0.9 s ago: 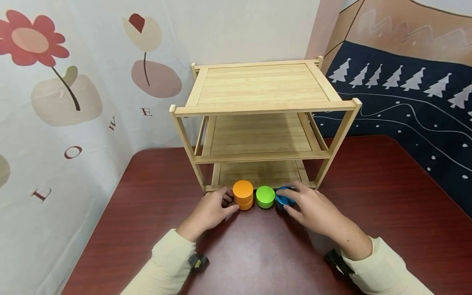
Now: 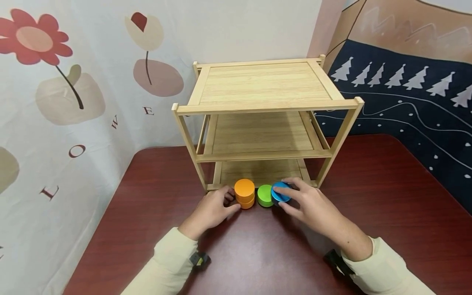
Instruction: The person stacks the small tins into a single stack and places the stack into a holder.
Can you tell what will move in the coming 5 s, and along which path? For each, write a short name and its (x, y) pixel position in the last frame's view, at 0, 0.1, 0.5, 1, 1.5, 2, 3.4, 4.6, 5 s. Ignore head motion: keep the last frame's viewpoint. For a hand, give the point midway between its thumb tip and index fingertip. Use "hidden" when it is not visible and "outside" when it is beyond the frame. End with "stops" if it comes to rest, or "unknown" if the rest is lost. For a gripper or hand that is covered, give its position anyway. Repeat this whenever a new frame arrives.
blue round tin: (281, 193) (280, 193) (276, 190) (271, 188) (265, 184) (258, 181) (248, 181) (243, 183) (244, 183)
right hand: (270, 197) (269, 197) (265, 193) (261, 192) (254, 189) (247, 186) (237, 185) (233, 185) (233, 186)

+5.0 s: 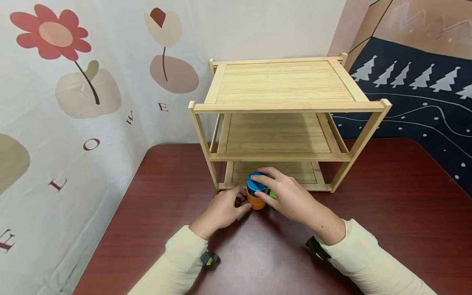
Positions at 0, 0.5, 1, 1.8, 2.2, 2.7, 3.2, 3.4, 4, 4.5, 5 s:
green round tin: (273, 194) (273, 194) (273, 194) (273, 194) (273, 194) (273, 194) (273, 194) (273, 194) (280, 199) stops
right hand: (246, 186) (253, 185) (262, 186) (266, 187) (266, 188) (266, 193) (266, 196) (267, 198) (267, 201) stops

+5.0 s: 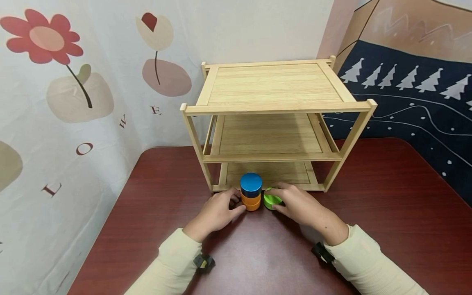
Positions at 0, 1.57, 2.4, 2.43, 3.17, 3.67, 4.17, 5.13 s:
green round tin: (273, 198) (273, 198) (273, 195) (273, 195) (273, 194) (274, 192) (274, 190) (274, 188)
right hand: (263, 202) (263, 200) (262, 196) (262, 196) (261, 194) (262, 193) stops

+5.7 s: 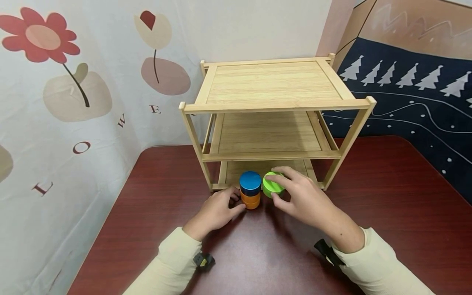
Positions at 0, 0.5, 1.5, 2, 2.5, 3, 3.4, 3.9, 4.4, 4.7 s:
green round tin: (273, 184) (273, 182) (269, 180) (265, 177) (260, 176) (254, 175) stops
right hand: (262, 187) (262, 186) (259, 184) (255, 181) (249, 180) (242, 179) (240, 179) (238, 179) (238, 179) (247, 176)

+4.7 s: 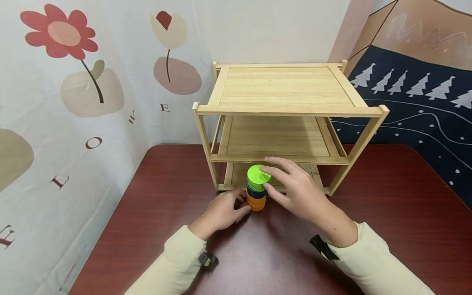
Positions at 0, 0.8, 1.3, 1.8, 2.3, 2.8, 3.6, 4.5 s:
right hand: (256, 178) (273, 178) (276, 180) (273, 186) (271, 186) (266, 190) (265, 193) (252, 201)

